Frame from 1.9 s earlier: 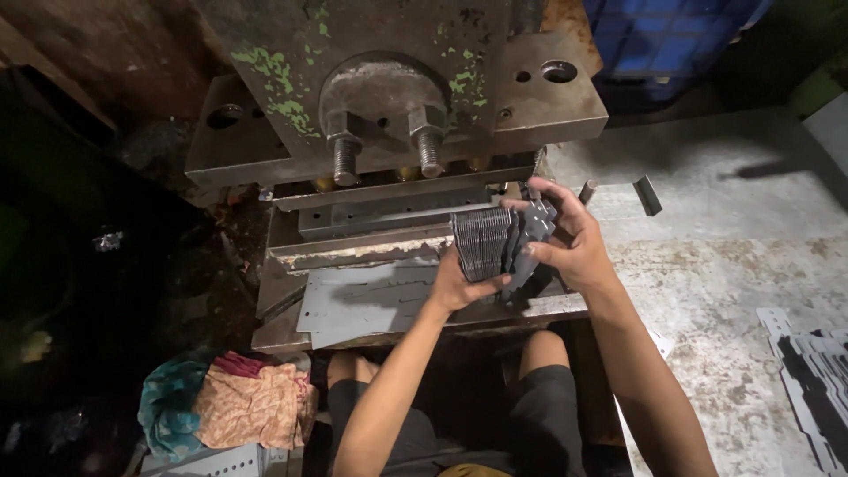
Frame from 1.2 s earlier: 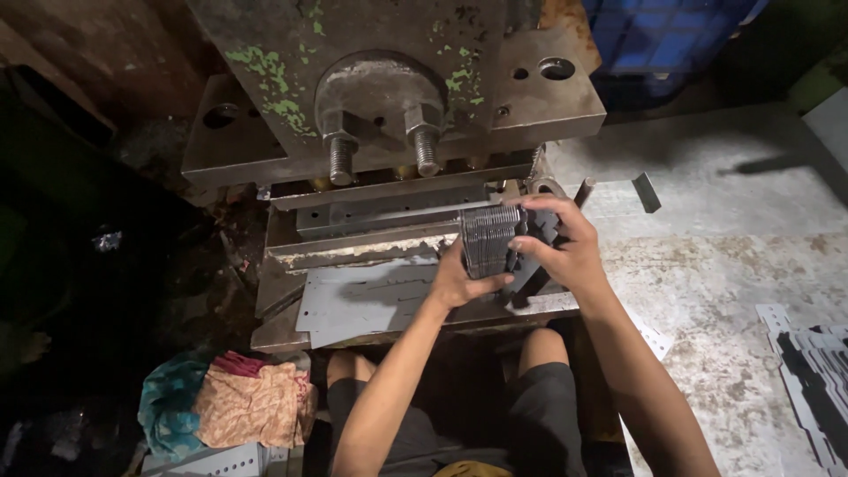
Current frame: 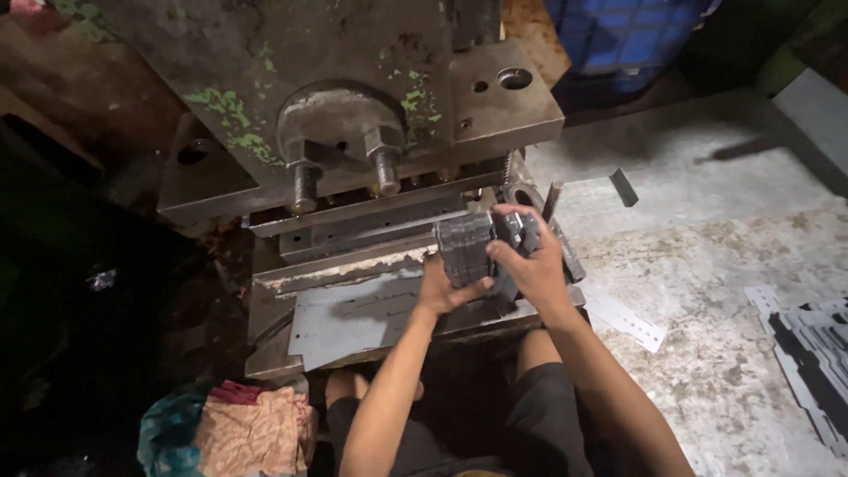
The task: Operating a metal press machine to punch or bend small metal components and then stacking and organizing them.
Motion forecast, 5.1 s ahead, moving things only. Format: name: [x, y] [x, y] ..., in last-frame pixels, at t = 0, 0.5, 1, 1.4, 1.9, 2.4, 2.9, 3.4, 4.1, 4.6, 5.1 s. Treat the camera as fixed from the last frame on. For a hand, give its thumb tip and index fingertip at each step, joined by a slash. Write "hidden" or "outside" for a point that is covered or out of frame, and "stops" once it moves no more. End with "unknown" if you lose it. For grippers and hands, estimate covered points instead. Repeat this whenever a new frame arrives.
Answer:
thick stack of grey punched metal plates: [482, 248] [490, 248] [487, 247] [483, 248] [485, 251] [490, 252] [475, 251] [480, 246] [490, 243] [505, 243] [504, 245]
left hand: [491, 286]/[478, 248] [488, 284]/[473, 245] [496, 286]/[466, 241] [503, 291]/[450, 234] [500, 286]/[461, 241] [496, 286]/[459, 238] [493, 286]/[452, 234] [498, 290]/[464, 238] [504, 292]/[472, 240] [501, 298]/[470, 229] [481, 252]/[485, 220]
right hand: [487, 245]/[499, 213] [525, 228]/[531, 215] [507, 204]/[517, 210] [505, 210]/[511, 221] [505, 211]/[514, 224] [518, 212]/[516, 227] [531, 205]/[512, 226] [468, 242]/[481, 207] [465, 260]/[476, 206] [492, 260]/[493, 200] [490, 263]/[495, 211]

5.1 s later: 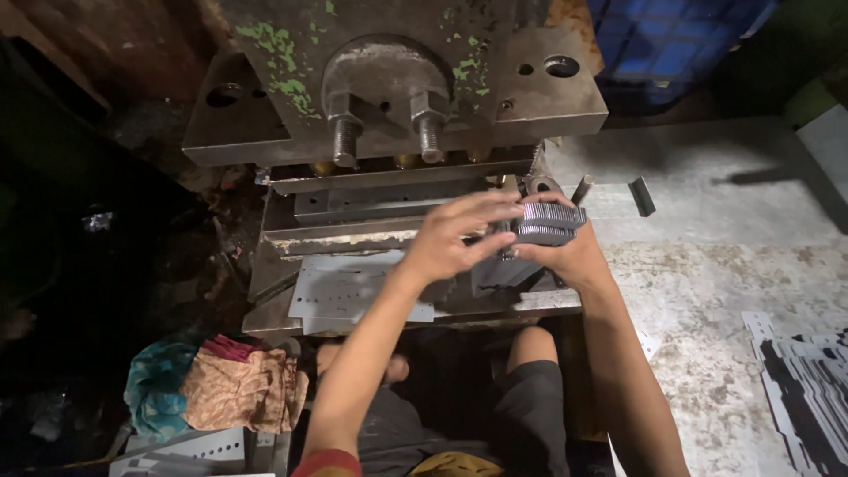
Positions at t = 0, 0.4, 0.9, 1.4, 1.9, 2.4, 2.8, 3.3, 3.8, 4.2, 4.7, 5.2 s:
thick stack of grey punched metal plates: [533, 238] [531, 239] [532, 238] [536, 237] [530, 236] [518, 228] [508, 232] [496, 230] [490, 237] [485, 242] [487, 244] [514, 264]
left hand: [511, 242]/[520, 210] [500, 245]/[506, 185] [495, 255]/[503, 194] [491, 256]/[494, 203] [514, 254]/[508, 192] [512, 250]/[515, 199] [507, 248]/[511, 205] [522, 259]/[504, 211] [515, 259]/[502, 211] [508, 260]/[501, 212] [511, 263]/[504, 216] [536, 284]/[516, 216]
right hand: [514, 255]/[526, 204] [513, 255]/[526, 204] [515, 254]/[528, 201] [515, 255]/[528, 203] [507, 257]/[523, 207] [481, 258]/[532, 188] [473, 261]/[481, 234] [468, 266]/[519, 209] [469, 286]/[478, 249] [475, 297]/[479, 248] [465, 298]/[473, 253] [476, 316]/[471, 290]

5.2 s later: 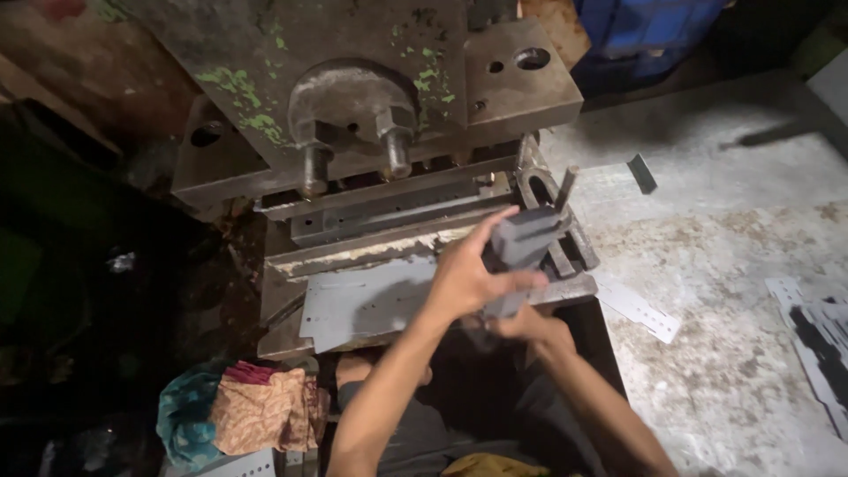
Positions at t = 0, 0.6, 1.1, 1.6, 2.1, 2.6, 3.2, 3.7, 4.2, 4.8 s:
thick stack of grey punched metal plates: [517, 258] [581, 351] [640, 392] outside outside outside stops
single slotted grey metal plate: [635, 309] [635, 309] [635, 309] [635, 309] [635, 309] [635, 309] [591, 313] [775, 364] outside outside
left hand: [533, 280]/[507, 212] [576, 375]/[560, 290] [664, 444]/[661, 367] [830, 375]/outside outside [667, 366]/[670, 364] [496, 381]/[499, 374] [473, 362]/[476, 353] [482, 359]/[483, 354] [442, 348]/[441, 342]
right hand: [481, 316]/[474, 290] [583, 386]/[539, 366] [546, 421]/[556, 388] [606, 399]/[625, 401] [634, 401]/[654, 394] [642, 384]/[651, 377] [578, 338]/[584, 329] [765, 377]/[761, 368] outside [637, 300]/[634, 295]

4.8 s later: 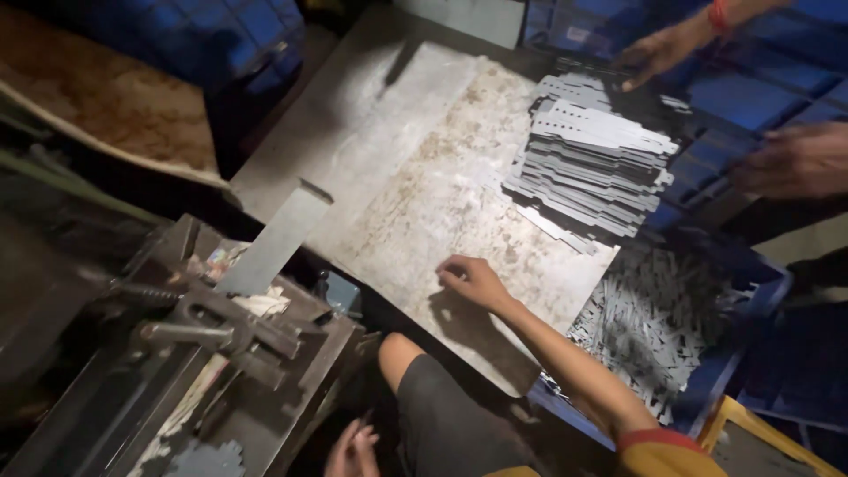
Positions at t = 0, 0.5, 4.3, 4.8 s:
metal strip with bent end: [277, 241] [293, 231] hidden [274, 289]
small bunch of grey metal plates: hidden hidden outside [303, 420]
left hand: [363, 440]/[359, 432] outside outside [309, 467]/[274, 436]
right hand: [443, 272]/[439, 268] [326, 187]/[339, 173] [371, 280]/[375, 273] outside/[304, 446]

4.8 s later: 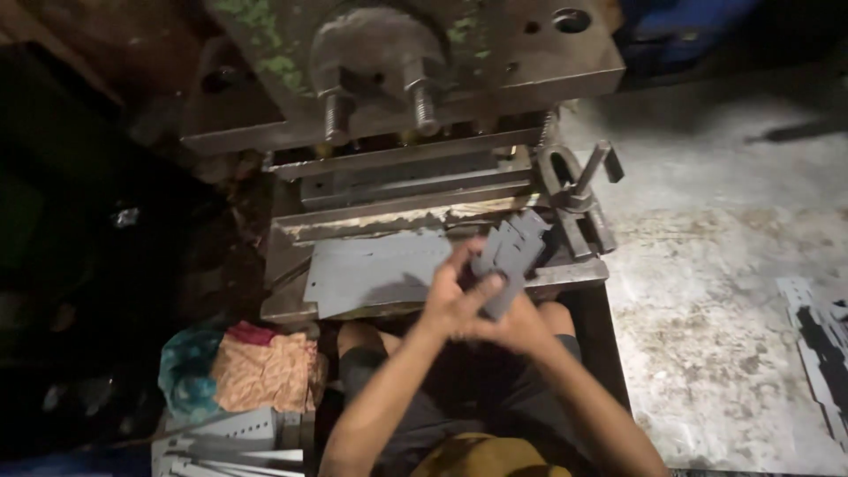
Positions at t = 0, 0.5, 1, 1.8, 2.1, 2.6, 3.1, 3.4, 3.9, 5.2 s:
small bunch of grey metal plates: [507, 260] [490, 218] [496, 217] [503, 217] [505, 213] [508, 216] [495, 222] [536, 191] [524, 215] [648, 361]
left hand: [502, 285]/[491, 247] [503, 234]/[490, 177] [496, 235]/[490, 189] [495, 232]/[491, 189] [514, 234]/[486, 197] [488, 219]/[458, 191] [452, 229]/[435, 195] [544, 234]/[518, 164] [534, 254]/[519, 193] [667, 397]/[687, 338]
right hand: [465, 325]/[473, 277] [468, 261]/[479, 219] [472, 262]/[479, 228] [500, 251]/[500, 224] [504, 251]/[505, 234] [503, 239]/[510, 209] [488, 248]/[499, 208] [485, 257]/[500, 231] [504, 252]/[499, 229] [607, 389]/[616, 387]

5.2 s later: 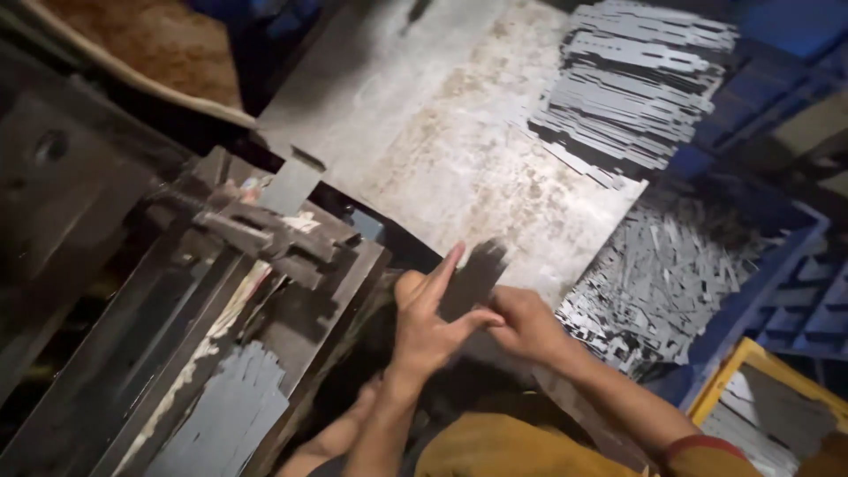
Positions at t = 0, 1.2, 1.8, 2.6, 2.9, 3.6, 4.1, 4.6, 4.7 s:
small bunch of grey metal plates: [473, 282] [473, 298] [448, 275] [446, 280] [490, 284] [511, 252] [507, 232] [538, 173] [590, 114]
single plain grey metal plate: hidden [494, 272] [525, 273] [683, 265] [644, 271] [644, 271] [644, 271] hidden hidden
left hand: [493, 312]/[463, 256] [474, 323]/[464, 307] [457, 297]/[441, 282] [444, 299]/[432, 285] [480, 295]/[474, 289] [509, 318]/[475, 257] [507, 254]/[499, 226] [513, 257]/[471, 189] [499, 267]/[464, 209]
right hand: [481, 318]/[486, 309] [494, 297]/[487, 287] [524, 282]/[523, 274] [674, 262]/[678, 267] [532, 260]/[521, 264] [512, 245]/[513, 232] [492, 235]/[493, 215] [546, 175]/[538, 186] [592, 116]/[584, 128]

